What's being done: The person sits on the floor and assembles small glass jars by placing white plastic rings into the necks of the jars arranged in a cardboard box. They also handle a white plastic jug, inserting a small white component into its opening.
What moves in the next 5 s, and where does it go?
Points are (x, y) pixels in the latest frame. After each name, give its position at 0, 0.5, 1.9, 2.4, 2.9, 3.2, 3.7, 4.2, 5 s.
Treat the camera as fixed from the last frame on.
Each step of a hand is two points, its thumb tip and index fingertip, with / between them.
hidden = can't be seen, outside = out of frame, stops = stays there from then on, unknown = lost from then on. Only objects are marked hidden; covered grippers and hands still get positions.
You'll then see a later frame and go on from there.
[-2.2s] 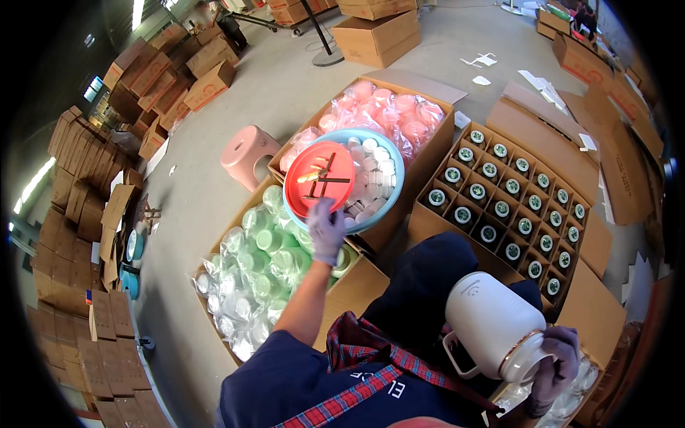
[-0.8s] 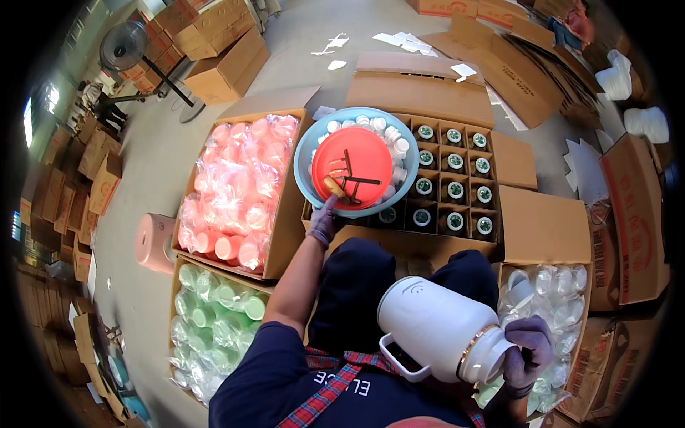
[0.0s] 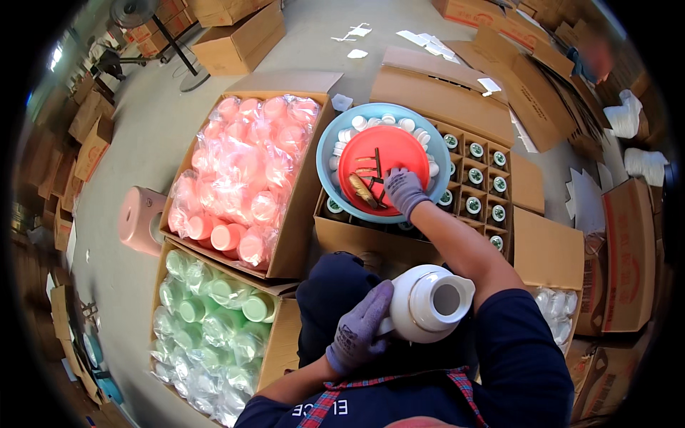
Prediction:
red plastic bowl: (383, 169) (383, 169) (383, 169) (383, 169) (384, 168) (420, 131) (491, 198) (496, 208) (496, 208)
white plastic jug: (424, 304) (423, 300) (425, 300) (425, 300) (425, 300) (425, 300) (427, 301) (448, 305) (461, 380)
thin black scraping knife: (380, 180) (382, 180) (390, 178) (386, 179) hidden hidden hidden (543, 342) (492, 347)
left hand: (389, 324)/(390, 286) (387, 323)/(387, 284) (371, 178)/(369, 170) (373, 181)/(371, 162) (350, 173)/(338, 157) (387, 305)/(380, 268) (407, 333)/(392, 320) (425, 333)/(426, 319) (480, 338)/(489, 304)
right hand: (392, 185)/(393, 177) (392, 188)/(392, 183) (407, 178)/(407, 175) (402, 179)/(399, 176) (424, 148)/(423, 143) (460, 146)/(459, 151) (499, 217)/(499, 229) (524, 349)/(527, 317) (504, 357)/(498, 343)

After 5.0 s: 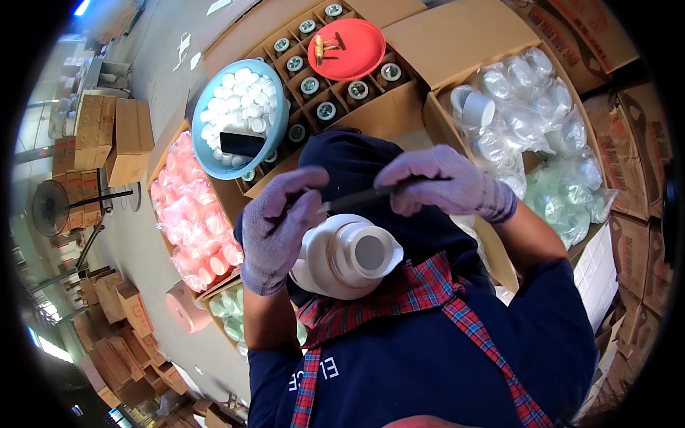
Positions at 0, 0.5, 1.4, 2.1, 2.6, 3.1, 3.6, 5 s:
white plastic jug: (342, 257) (346, 257) (349, 259) (349, 261) (332, 236) (309, 223) (308, 221) (309, 216)
thin black scraping knife: (362, 197) (378, 201) (429, 183) (430, 182) (393, 203) (390, 228) (426, 189) (420, 158)
left hand: (315, 205)/(307, 164) (307, 254)/(292, 227) (331, 224)/(321, 231) (338, 225)/(326, 234) (297, 244)/(283, 256) (321, 259)/(292, 274) (320, 255)/(303, 271) (335, 243)/(314, 262)
right hand: (409, 192)/(386, 182) (419, 191)/(395, 181) (414, 219)/(415, 206) (420, 229)/(415, 218) (404, 214)/(402, 197) (399, 227)/(414, 218) (412, 209)/(407, 197) (395, 195)/(398, 181)

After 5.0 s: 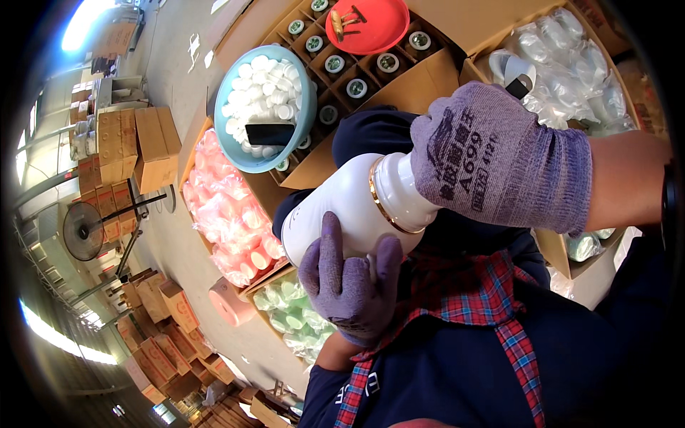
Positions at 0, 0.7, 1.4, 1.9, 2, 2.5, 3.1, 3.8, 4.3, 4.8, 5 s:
white plastic jug: (353, 211) (355, 213) (353, 211) (353, 209) (352, 210) (337, 224) (355, 228) (328, 223) (349, 218) (346, 230) (332, 215)
thin black scraping knife: (476, 134) (479, 142) (462, 119) (462, 129) (454, 118) (418, 153) (425, 190) (441, 111) (363, 23) (372, 25) (372, 25)
left hand: (384, 238)/(362, 261) (376, 236)/(356, 259) (374, 229)/(354, 255) (364, 231)/(348, 254) (362, 230)/(347, 253) (323, 259)/(317, 272) (386, 271)/(358, 278) (342, 266)/(324, 269) (326, 266)/(304, 243) (295, 213)/(289, 177) (296, 194)/(290, 169)
right hand: (451, 179)/(453, 161) (453, 167)/(448, 155) (448, 164)/(447, 150) (433, 165)/(435, 153) (422, 169)/(422, 153) (413, 174)/(403, 168) (418, 207)/(403, 203) (439, 126)/(422, 108) (353, 31)/(347, 30) (343, 242)/(307, 201) (344, 196)/(324, 133)

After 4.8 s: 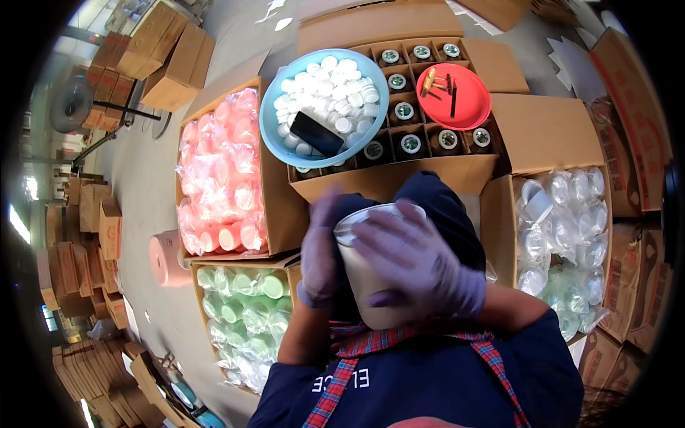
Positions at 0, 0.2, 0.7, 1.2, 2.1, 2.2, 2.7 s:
white plastic jug: (381, 273) (378, 256) stops
round white jug base cap: (377, 220) (375, 224) (356, 227) (340, 122) (361, 122) (363, 121) (315, 131)
left hand: (348, 238)/(352, 199) (350, 218)/(348, 190) (334, 247)/(344, 177) (344, 139)/(339, 120) (377, 145)/(354, 112) (381, 149)/(360, 113) (292, 124)/(299, 123)
right hand: (383, 284)/(372, 235) (421, 252)/(416, 186) (400, 194)/(376, 169) (362, 134)/(369, 101) (365, 143)/(378, 99) (365, 139)/(368, 119) (463, 141)/(463, 135)

